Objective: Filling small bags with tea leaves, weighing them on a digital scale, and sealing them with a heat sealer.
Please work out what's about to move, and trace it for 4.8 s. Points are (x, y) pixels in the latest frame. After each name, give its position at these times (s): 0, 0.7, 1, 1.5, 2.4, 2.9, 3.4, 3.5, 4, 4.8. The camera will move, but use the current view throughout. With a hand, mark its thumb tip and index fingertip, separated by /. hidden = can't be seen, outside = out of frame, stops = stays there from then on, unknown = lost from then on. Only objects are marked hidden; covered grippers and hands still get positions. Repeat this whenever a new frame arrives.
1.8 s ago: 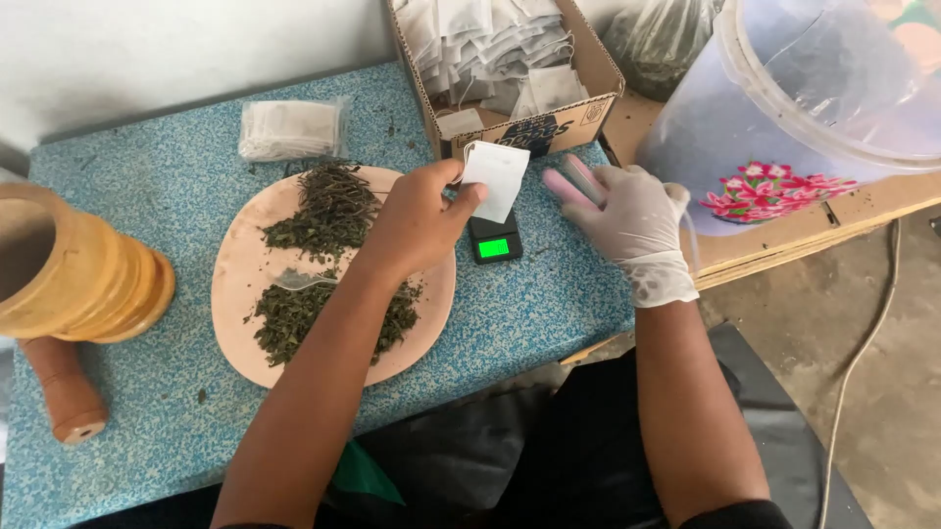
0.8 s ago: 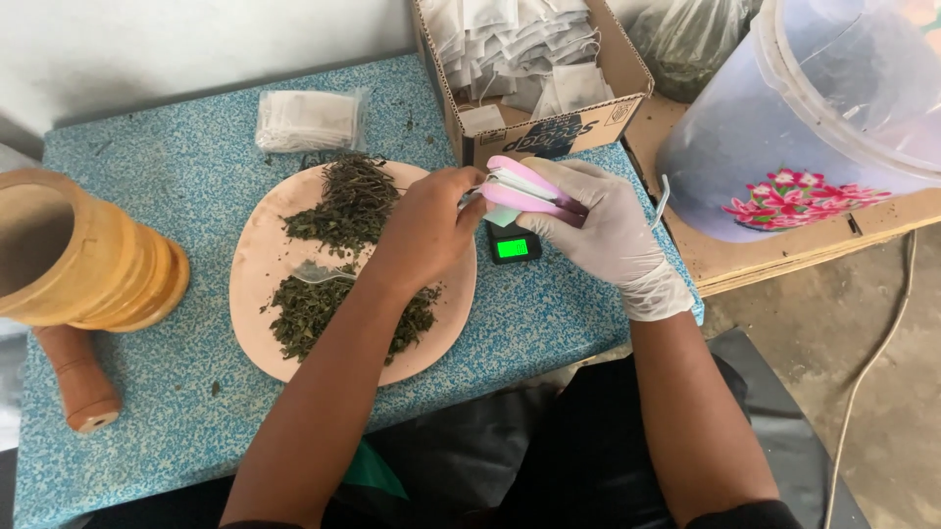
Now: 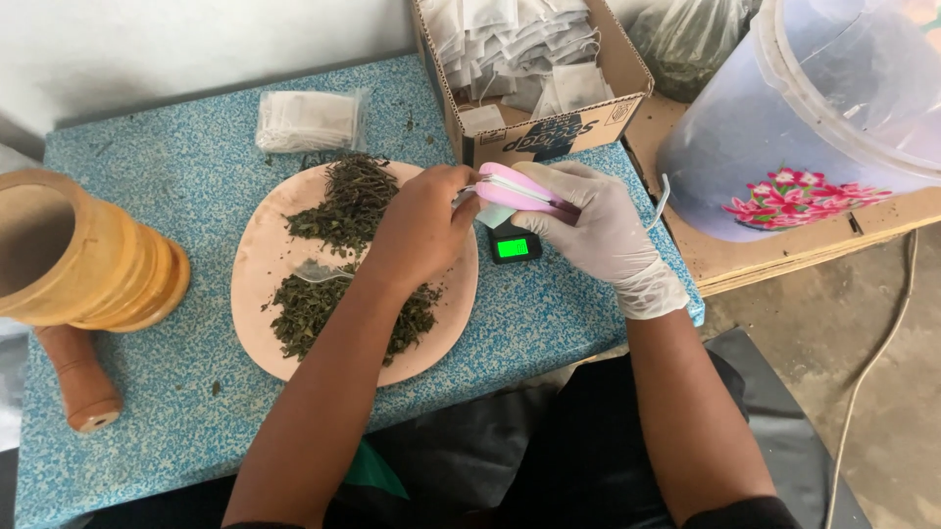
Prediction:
white tea bag with string: (494, 213) (496, 208) (496, 212) (479, 204) (470, 176) (474, 178) (473, 179) (473, 178) (469, 177) (477, 168)
pink handheld heat sealer: (522, 191) (521, 184) (519, 183) (496, 171) (504, 153) (506, 153) (503, 155) (502, 155) (500, 156) (512, 146)
left hand: (477, 198)/(478, 179) (480, 197)/(479, 177) (506, 190)/(499, 155) (481, 159)/(473, 142) (475, 166)/(463, 136) stops
right hand: (503, 222)/(513, 165) (503, 206)/(512, 158) (502, 205)/(506, 163) (500, 187)/(494, 184) (520, 154)/(512, 207) (525, 165)/(510, 198) (521, 165)/(511, 205) (521, 165)/(510, 205) (516, 165)/(511, 205) (525, 147)/(517, 196)

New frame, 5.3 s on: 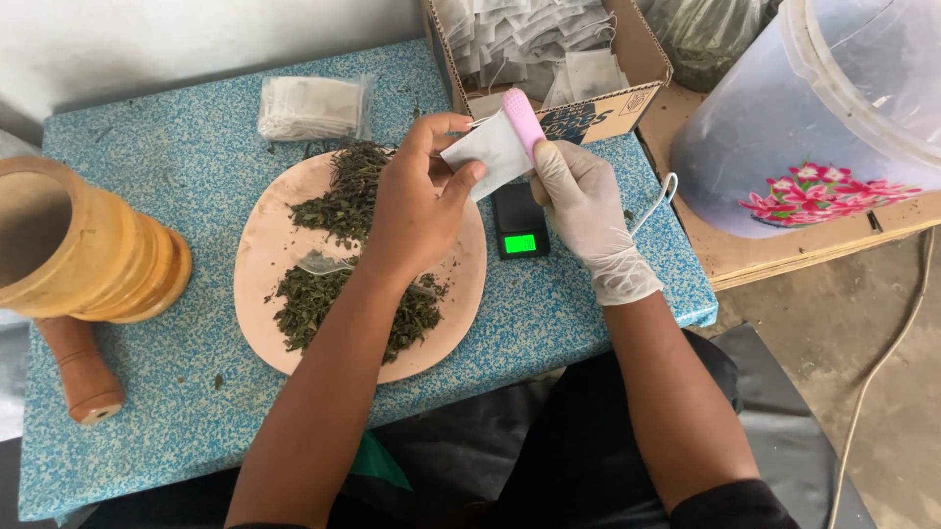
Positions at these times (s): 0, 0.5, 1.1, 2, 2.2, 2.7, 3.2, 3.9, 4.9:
left hand: (480, 163)/(469, 127) (484, 168)/(468, 128) (479, 174)/(470, 142) (474, 177)/(463, 122) (475, 175)/(462, 119) (476, 178)/(460, 115) (478, 178)/(458, 107) (481, 178)/(461, 109) (484, 179)/(464, 112)
right hand: (541, 136)/(531, 189) (548, 132)/(536, 181) stops

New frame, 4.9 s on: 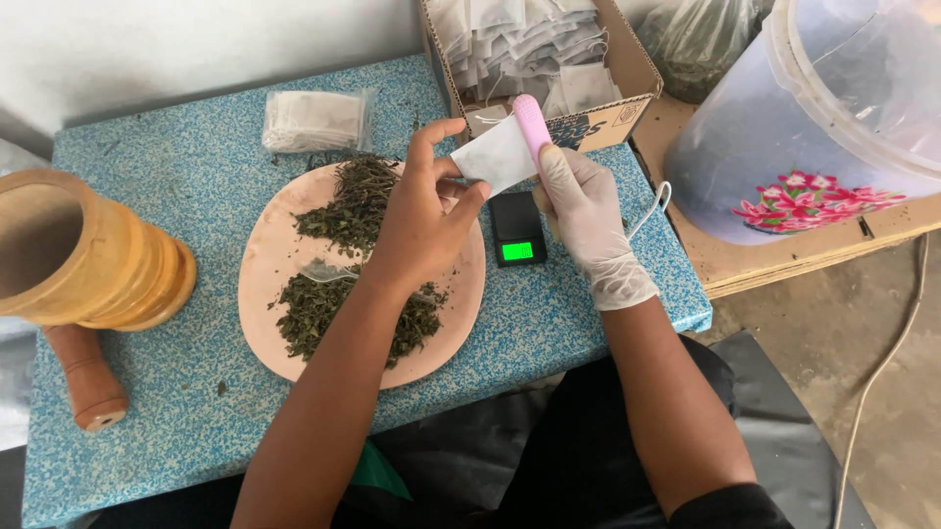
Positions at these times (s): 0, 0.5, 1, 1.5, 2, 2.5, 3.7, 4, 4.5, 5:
left hand: (482, 189)/(463, 124) (486, 184)/(461, 128) (485, 185)/(460, 128) (487, 185)/(462, 127) (489, 197)/(467, 127) (488, 198)/(468, 128) (490, 185)/(502, 159) (492, 187)/(504, 169) (484, 178)/(492, 169) (479, 177)/(490, 169)

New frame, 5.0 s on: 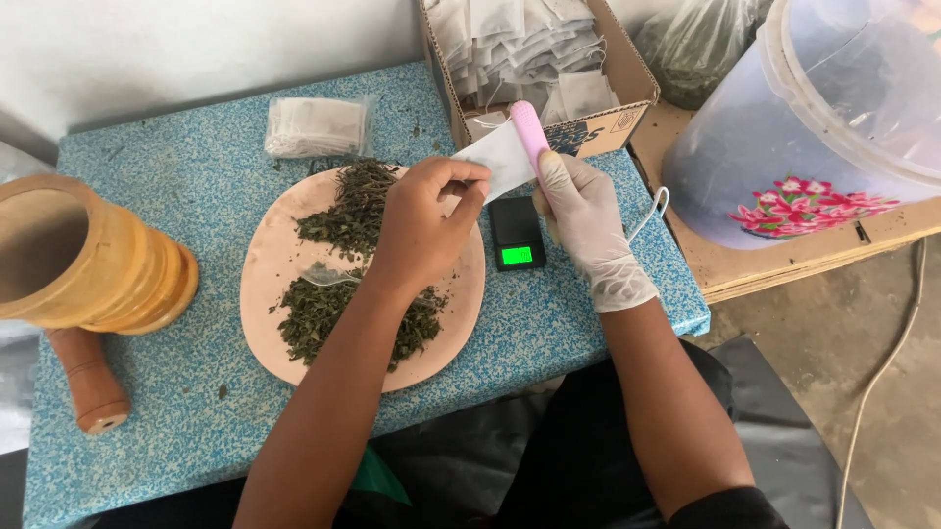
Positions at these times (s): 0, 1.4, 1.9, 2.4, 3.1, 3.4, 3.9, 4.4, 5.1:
left hand: (478, 182)/(489, 174) (482, 182)/(497, 171) (482, 184)/(495, 179) (487, 181)/(502, 172) (478, 187)/(496, 176) (474, 177)/(470, 151) (478, 188)/(455, 126) (481, 187)/(461, 127) (491, 191)/(469, 129)

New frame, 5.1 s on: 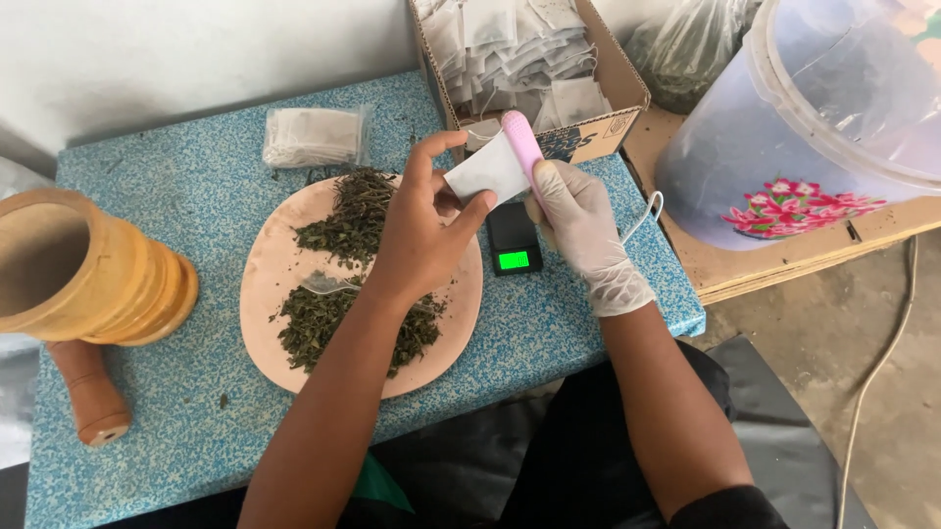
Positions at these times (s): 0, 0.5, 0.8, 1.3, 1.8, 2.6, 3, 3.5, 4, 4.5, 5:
white tea bag with string: (488, 172) (496, 163) (502, 159) (493, 165) (502, 158) (505, 152) (504, 154) (506, 147) (501, 160) stops
pink handheld heat sealer: (526, 150) (539, 142) (542, 140) (530, 146) (544, 139) (551, 136) (547, 137) (543, 139) stops
left hand: (487, 198)/(464, 137) (478, 187)/(457, 143) (490, 192)/(500, 174) (485, 188)/(498, 167) (480, 185)/(495, 165) (477, 185)/(493, 167) (475, 186)/(492, 167) (482, 184)/(488, 162) (497, 199)/(496, 161) (483, 186)/(491, 165) (490, 195)/(503, 170)
right hand: (543, 158)/(533, 209) (553, 156)/(538, 195) (555, 153)/(538, 191) (544, 158)/(532, 203) (556, 151)/(539, 192) (564, 148)/(544, 188) (559, 150)/(541, 189) (556, 153)/(537, 188) (552, 157)/(533, 198) (556, 154)/(537, 189) (555, 156)/(539, 192)

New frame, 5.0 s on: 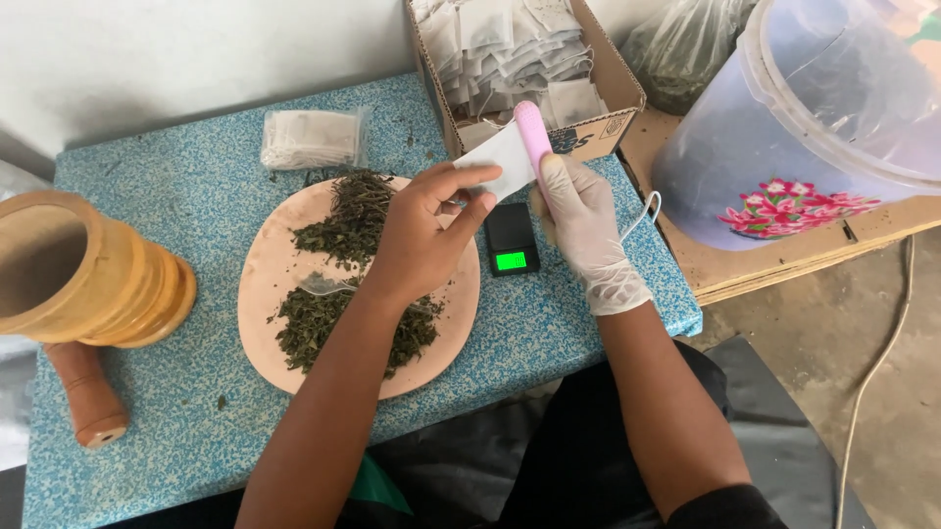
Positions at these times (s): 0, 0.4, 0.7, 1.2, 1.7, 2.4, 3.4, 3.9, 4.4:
left hand: (487, 196)/(499, 171) (488, 196)/(503, 171) (496, 201)/(506, 176) (491, 199)/(506, 180) (493, 195)/(506, 178) (495, 195)/(505, 180) (484, 193)/(455, 141) (477, 193)/(447, 135) (485, 196)/(471, 171)
right hand: (552, 157)/(536, 193) (555, 155)/(536, 193) (551, 159)/(533, 201) (550, 160)/(534, 201) (547, 161)/(533, 208) (550, 160)/(534, 204) (545, 162)/(534, 219) (545, 161)/(536, 211) (547, 160)/(533, 202)

